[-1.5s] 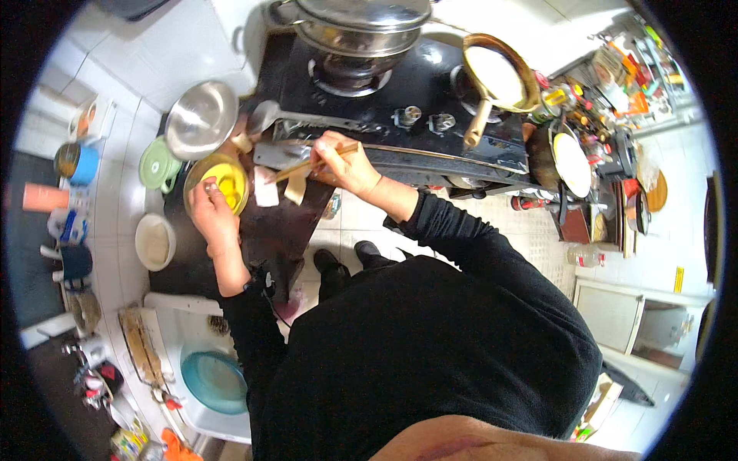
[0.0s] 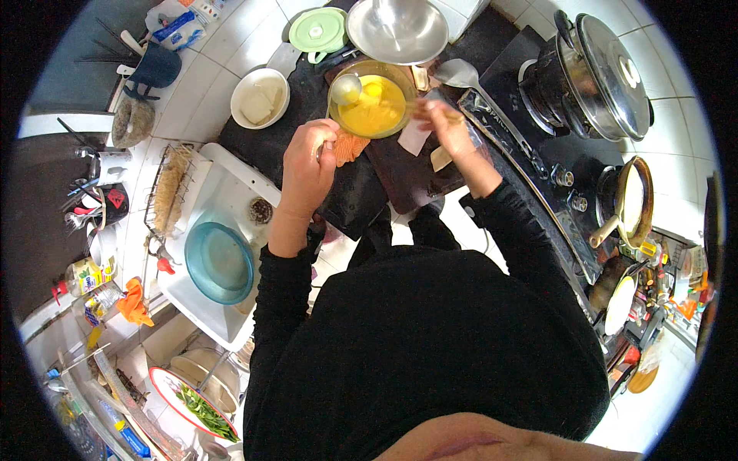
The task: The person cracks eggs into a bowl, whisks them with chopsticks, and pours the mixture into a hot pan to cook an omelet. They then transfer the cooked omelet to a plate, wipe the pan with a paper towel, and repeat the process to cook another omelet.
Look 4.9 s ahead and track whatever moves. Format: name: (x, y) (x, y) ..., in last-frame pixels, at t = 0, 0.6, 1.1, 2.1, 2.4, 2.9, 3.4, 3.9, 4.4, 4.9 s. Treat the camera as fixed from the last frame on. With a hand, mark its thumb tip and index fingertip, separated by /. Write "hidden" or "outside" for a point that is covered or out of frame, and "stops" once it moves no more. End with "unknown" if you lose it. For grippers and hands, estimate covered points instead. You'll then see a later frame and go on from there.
pair of wooden chopsticks: (424, 111) (428, 102) (423, 102) (401, 119) (414, 98) (406, 107) (399, 109) (414, 98) (411, 113) (407, 112)
left hand: (325, 142)/(330, 136) (332, 145)/(336, 140) (333, 148)/(335, 146) (333, 162)/(337, 153) (325, 156)/(330, 149) stops
right hand: (431, 102)/(418, 102) (429, 101)/(419, 104) (426, 100)/(418, 102) (418, 104)/(408, 108) (418, 93)/(407, 95) (417, 88)/(405, 92) (410, 97)/(397, 101) (421, 94)/(409, 96) (421, 100)/(408, 103) (425, 94)/(413, 98)

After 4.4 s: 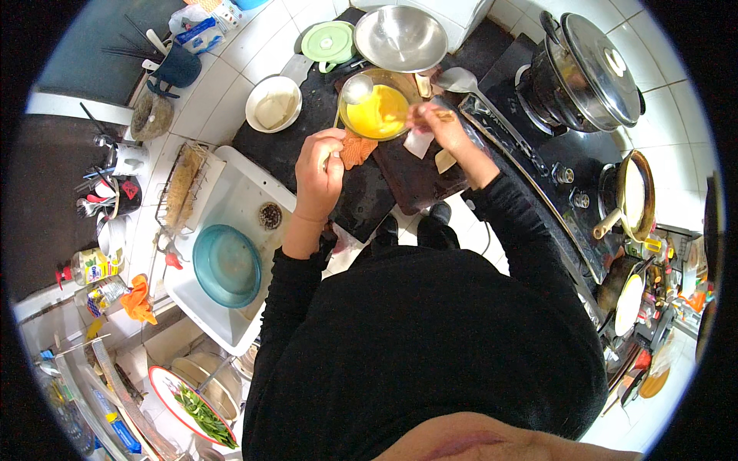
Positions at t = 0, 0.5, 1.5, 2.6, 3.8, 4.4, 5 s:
pair of wooden chopsticks: (415, 118) (412, 116) (417, 103) (417, 96) (412, 112) (423, 94) (412, 112)

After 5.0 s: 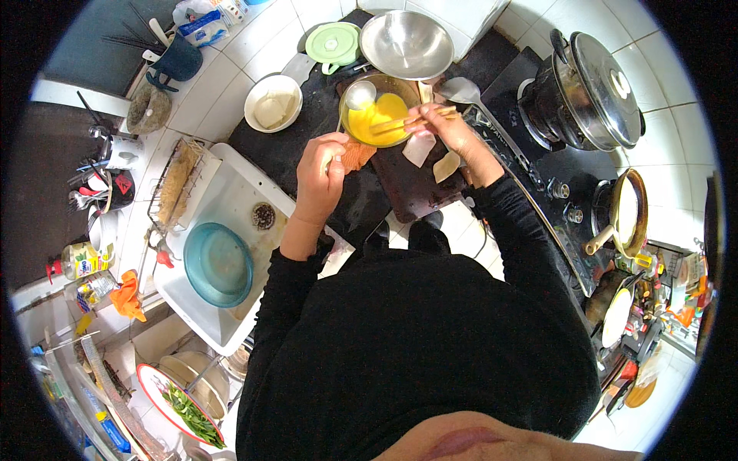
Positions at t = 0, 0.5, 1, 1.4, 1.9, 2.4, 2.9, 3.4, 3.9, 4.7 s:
pair of wooden chopsticks: (414, 120) (425, 112) (424, 104) (423, 118) (430, 108) (427, 107) (424, 119) (421, 121) (423, 123) (452, 117)
small metal ladle: (344, 114) (342, 116) (342, 113) (345, 112) (344, 113) (346, 112) (352, 115) (352, 113) (351, 113) (364, 134)
right hand: (428, 102)/(415, 107) (435, 103)/(423, 106) (434, 104)/(420, 108) (430, 106)/(417, 110) (438, 102)/(428, 107) (436, 103)/(424, 106) (432, 112)/(419, 117) (430, 107)/(417, 113) (440, 106)/(425, 111) (477, 112)/(460, 111)

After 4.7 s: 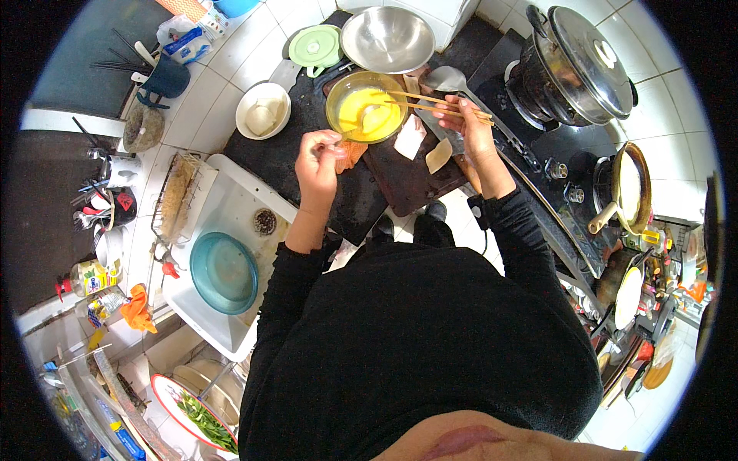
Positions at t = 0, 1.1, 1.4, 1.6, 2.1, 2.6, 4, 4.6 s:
pair of wooden chopsticks: (438, 106) (424, 114) (417, 107) (419, 106) (421, 99) (405, 111) (417, 108) (415, 104)
small metal ladle: (349, 131) (308, 105) (323, 105) (330, 106) (388, 106) (389, 110) (327, 123) (326, 126)
left hand: (328, 145)/(329, 141) (295, 136)/(295, 127) (318, 143)/(325, 137) (324, 146)/(329, 143) (325, 145)/(329, 140) (324, 146)/(329, 141) (328, 150)/(334, 146) (332, 150)/(335, 147)
right hand: (463, 98)/(446, 99) (444, 109)/(431, 107) (422, 104)/(411, 108) (421, 104)/(412, 109) (412, 102)/(403, 108) (402, 111)/(395, 117) (419, 105)/(407, 108) (431, 93)/(417, 97)

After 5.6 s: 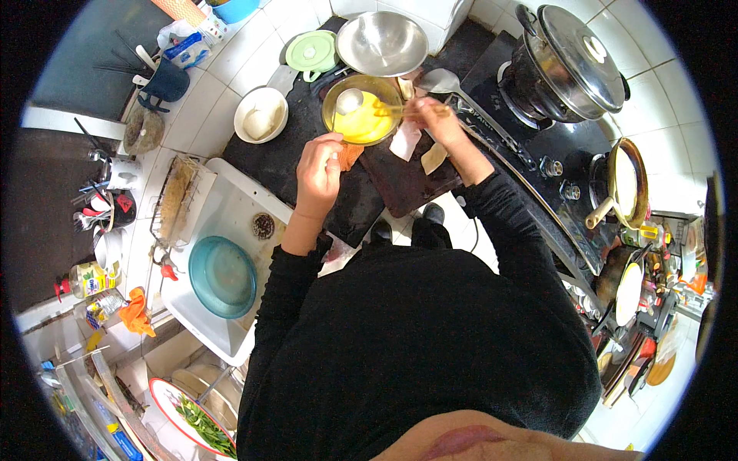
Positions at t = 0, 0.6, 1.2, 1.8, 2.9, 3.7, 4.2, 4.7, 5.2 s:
pair of wooden chopsticks: (409, 109) (408, 120) (378, 135) (364, 125) stops
small metal ladle: (336, 120) (336, 122) (340, 122) (329, 144) (393, 141) stops
left hand: (333, 152)/(338, 148) (334, 156)/(338, 149) (343, 161)/(344, 154) (334, 173)/(323, 157) (600, 292)/(604, 294) (617, 300)/(624, 299) (622, 292)/(626, 293) (621, 299)/(624, 299) (621, 301)/(624, 298)
right hand: (419, 101)/(409, 105) (412, 108)/(400, 115) (384, 147)/(368, 138) (481, 217)/(482, 199) (616, 315)/(621, 311) (617, 315)/(620, 315) (617, 307)/(625, 302) (618, 307)/(622, 304) (619, 302)/(621, 297)

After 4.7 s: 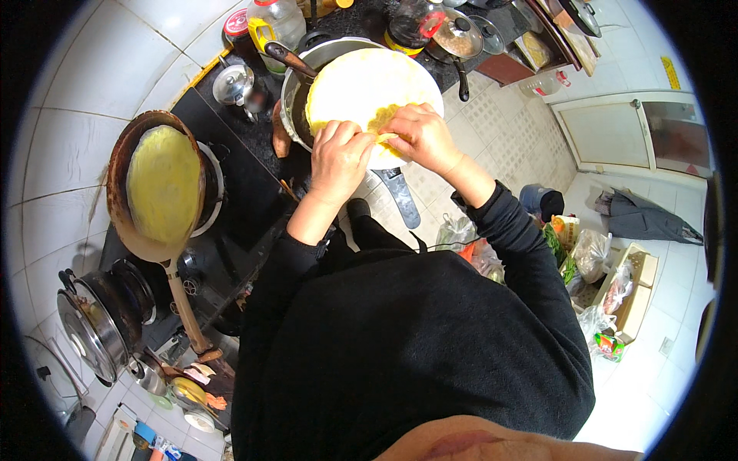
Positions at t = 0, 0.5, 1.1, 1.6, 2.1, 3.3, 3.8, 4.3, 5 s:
thin yellow egg crepe: (372, 95) (371, 97) (393, 74) (423, 7) outside (393, 159) (378, 189) (401, 433) (372, 418)
left hand: (369, 145)/(370, 139) (372, 148)/(369, 138) (372, 136)/(369, 125) (371, 125)/(373, 116) (380, 105)/(380, 80) (360, 190)/(369, 185) (350, 225)/(351, 203) (271, 283)/(272, 266) (247, 312)/(242, 299)
right hand: (391, 141)/(389, 131) (390, 121)/(385, 108) (397, 52)/(396, 45) outside outside (383, 178)/(368, 173) (371, 214)/(353, 207) outside (141, 180)/(137, 187)

